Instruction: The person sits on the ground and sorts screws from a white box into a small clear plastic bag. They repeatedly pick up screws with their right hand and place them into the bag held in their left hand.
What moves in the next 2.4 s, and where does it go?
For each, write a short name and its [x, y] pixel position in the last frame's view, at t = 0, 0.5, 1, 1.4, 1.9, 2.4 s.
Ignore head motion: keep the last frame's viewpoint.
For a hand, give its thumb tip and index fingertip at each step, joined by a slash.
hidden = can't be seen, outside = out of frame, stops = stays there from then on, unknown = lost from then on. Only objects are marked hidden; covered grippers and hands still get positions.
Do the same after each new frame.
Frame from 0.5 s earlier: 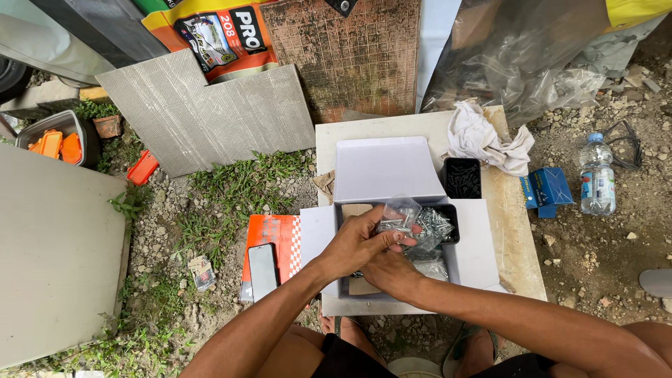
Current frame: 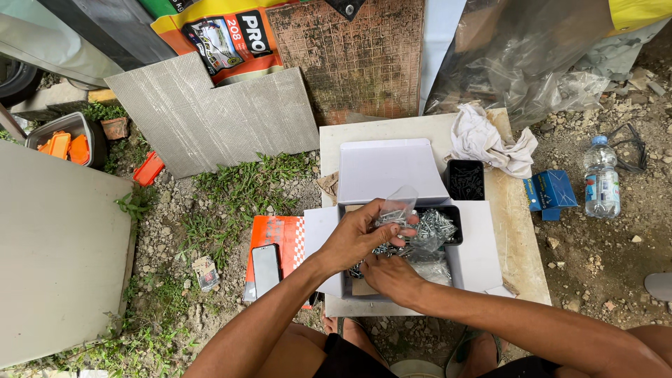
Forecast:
small clear plastic bag of screws: [396, 212] [371, 196] [376, 199] [390, 204] stops
left hand: [401, 227]/[409, 209] [379, 209]/[383, 188] [382, 217]/[386, 195] [397, 223]/[404, 198] stops
right hand: [380, 274]/[373, 271] [372, 271]/[364, 267] [389, 238]/[390, 244] [393, 186]/[393, 184] [403, 226]/[395, 208] [399, 223]/[385, 206]

